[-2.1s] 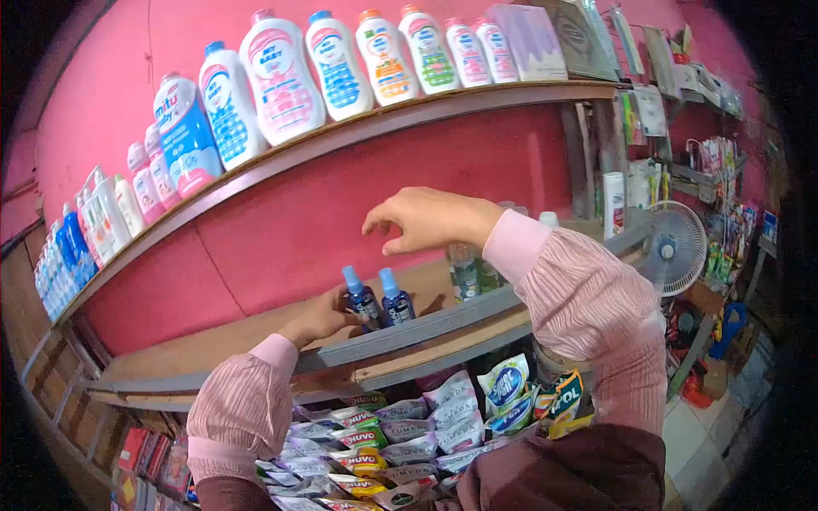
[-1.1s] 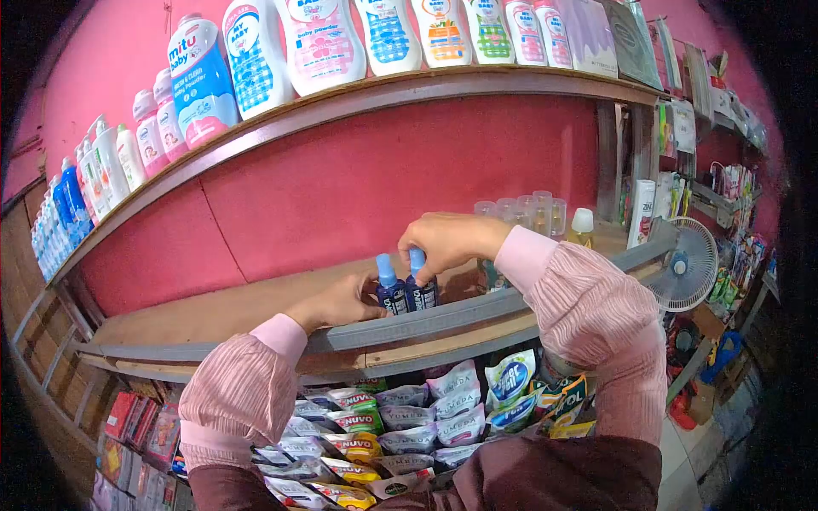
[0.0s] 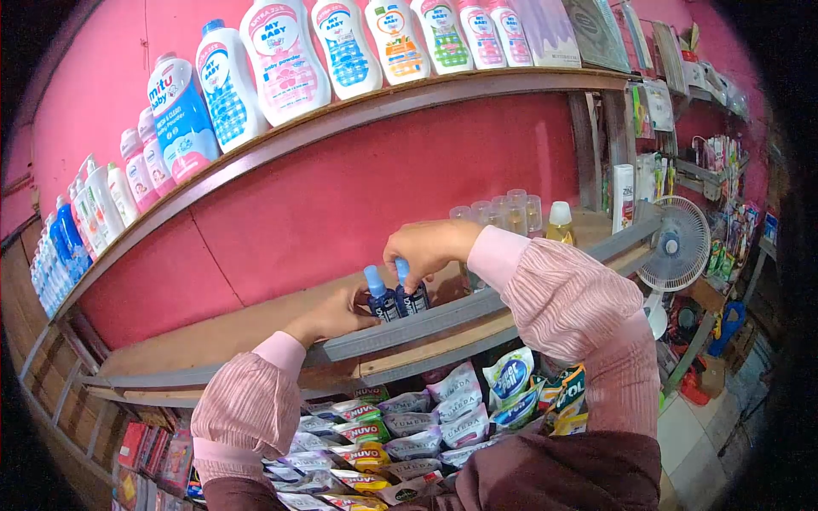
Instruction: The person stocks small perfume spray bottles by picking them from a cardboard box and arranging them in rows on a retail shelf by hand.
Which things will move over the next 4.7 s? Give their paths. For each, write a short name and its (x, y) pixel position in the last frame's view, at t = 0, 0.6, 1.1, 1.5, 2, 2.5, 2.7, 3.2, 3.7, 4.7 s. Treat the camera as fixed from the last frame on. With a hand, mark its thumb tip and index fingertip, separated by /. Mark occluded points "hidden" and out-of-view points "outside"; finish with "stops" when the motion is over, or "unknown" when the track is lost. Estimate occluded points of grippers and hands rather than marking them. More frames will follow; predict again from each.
left hand: (378, 325)/(386, 294) (383, 322)/(388, 295) (378, 324)/(381, 304) (380, 317)/(382, 297) (380, 322)/(379, 300) (379, 318)/(379, 296) (376, 317)/(379, 298) (378, 321)/(385, 288) (241, 316)/(239, 265) unknown
right hand: (414, 291)/(405, 275) (413, 291)/(402, 277) (404, 292)/(391, 275) (402, 287)/(371, 241) (429, 295)/(397, 241) (472, 308)/(439, 232) (536, 360)/(520, 279) outside unknown

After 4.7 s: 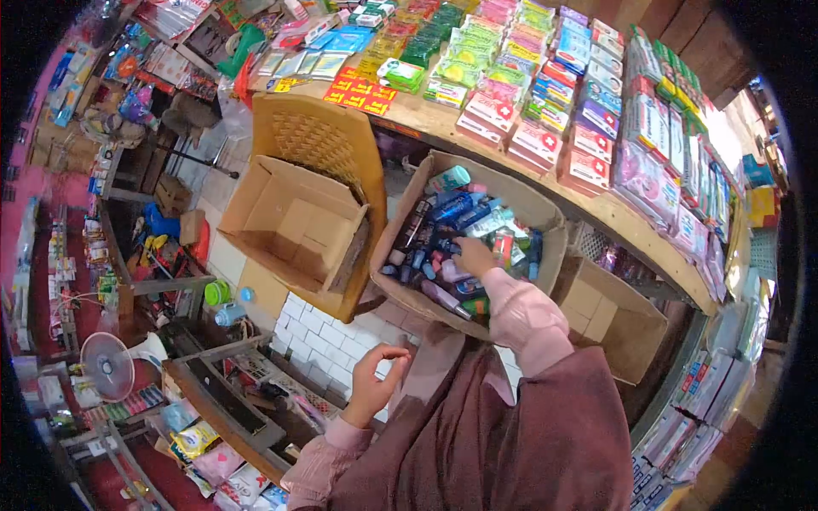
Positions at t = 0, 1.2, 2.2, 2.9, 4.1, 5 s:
blue perfume spray bottle: hidden (373, 375) (273, 479) outside outside outside
blue perfume spray bottle: hidden (420, 266) (272, 451) (182, 509) outside outside
left hand: (403, 360)/(404, 354) (385, 386)/(374, 368) (257, 487)/(278, 458) outside outside outside
right hand: (456, 255)/(456, 240) (422, 274)/(425, 254) (252, 447)/(239, 438) (164, 499)/(159, 499) outside unknown

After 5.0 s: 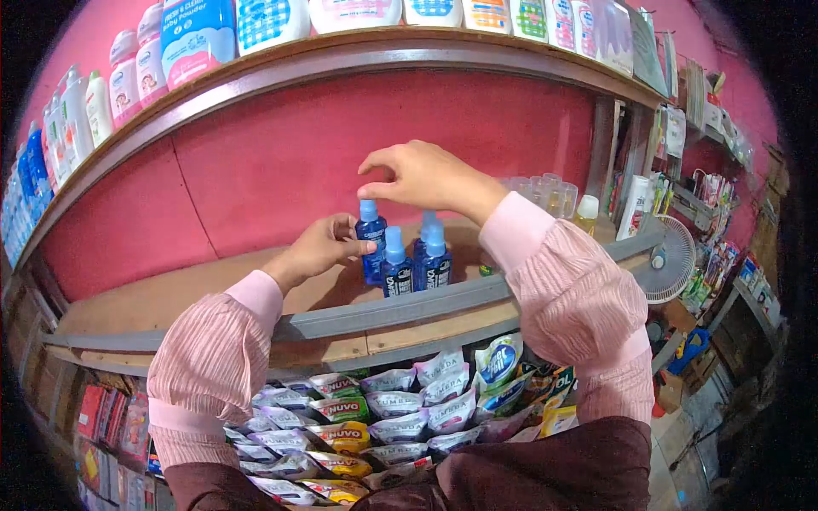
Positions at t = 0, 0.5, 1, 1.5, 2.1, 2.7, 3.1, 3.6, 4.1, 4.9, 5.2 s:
blue perfume spray bottle: (372, 240) (382, 235) (389, 244) stops
left hand: (374, 246)/(367, 236) (370, 255)/(374, 230) (374, 269)/(386, 250) (377, 271)/(392, 252) (377, 281)/(393, 254) (369, 289)/(383, 234) (306, 335)/(308, 286) outside unknown
right hand: (368, 193)/(370, 174) (382, 202)/(375, 188) (398, 225)/(384, 214) (408, 224)/(387, 212) (400, 225)/(382, 216) (418, 204)/(399, 180) (498, 316)/(494, 281) outside unknown

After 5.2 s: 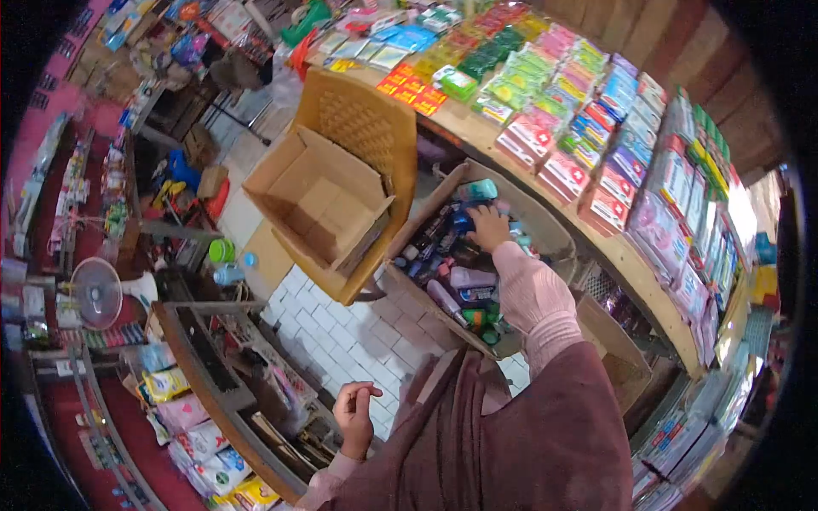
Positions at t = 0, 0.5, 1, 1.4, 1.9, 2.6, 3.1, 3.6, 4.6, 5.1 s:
blue perfume spray bottle: (465, 220) (463, 209) (433, 324) (399, 354) (374, 387) (241, 446) outside outside outside outside
blue perfume spray bottle: hidden hidden hidden hidden (488, 227) (261, 416) (186, 499) outside outside outside
left hand: (365, 388)/(370, 385) (385, 363)/(390, 360) (403, 321)/(435, 323) (391, 348)/(401, 332) (361, 376)/(378, 361) (265, 440)/(251, 425) (213, 501)/(213, 502) outside outside outside
right hand: (471, 235)/(471, 213) (464, 222)/(460, 215) (441, 366)/(414, 362) (490, 241)/(490, 218) (499, 235)/(495, 220) (256, 411)/(257, 399) (169, 480)/(162, 476) (138, 504)/(132, 505) outside outside

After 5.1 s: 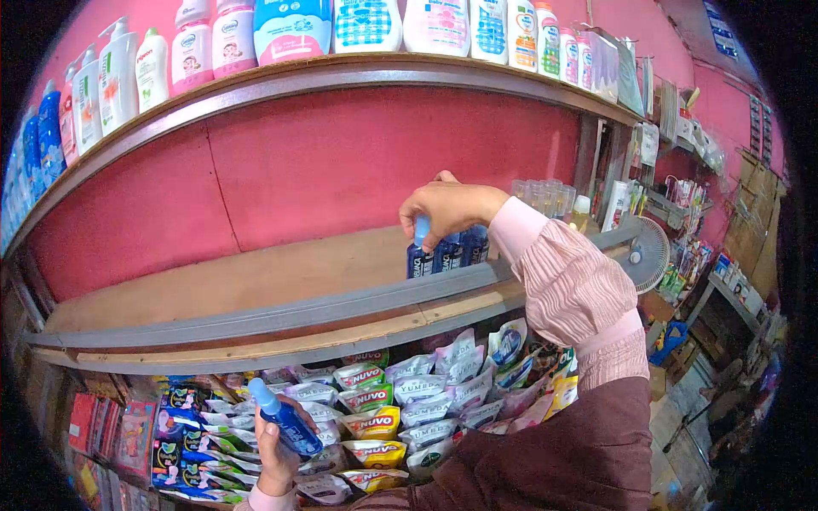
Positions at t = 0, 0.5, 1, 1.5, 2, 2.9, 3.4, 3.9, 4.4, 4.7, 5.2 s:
blue perfume spray bottle: (289, 422) (288, 281) (398, 226) (411, 238) (413, 238) (415, 232) stops
left hand: (270, 423)/(284, 403) (274, 276)/(287, 252) (393, 225)/(393, 212) (392, 271)/(405, 239) (401, 277)/(409, 244) (426, 428)/(434, 422) outside unknown
right hand: (432, 254)/(415, 235) (384, 189)/(356, 152) (404, 185)/(395, 170) (415, 213)/(408, 204) (417, 215)/(412, 209) (503, 334)/(502, 318) outside unknown

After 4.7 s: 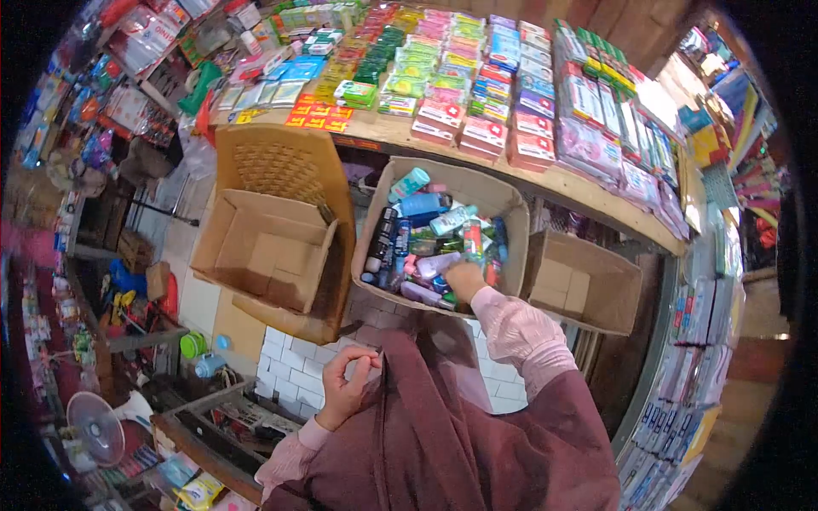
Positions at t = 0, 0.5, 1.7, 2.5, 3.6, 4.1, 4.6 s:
blue perfume spray bottle: (441, 281) (441, 284) (433, 338) (317, 468) hidden hidden hidden
left hand: (365, 358)/(371, 357) (390, 307)/(396, 302) (413, 339)/(438, 318) (352, 480)/(318, 450) unknown
right hand: (451, 279)/(446, 275) (455, 283)/(449, 275) (498, 251)/(492, 252) (278, 446)/(276, 440) unknown

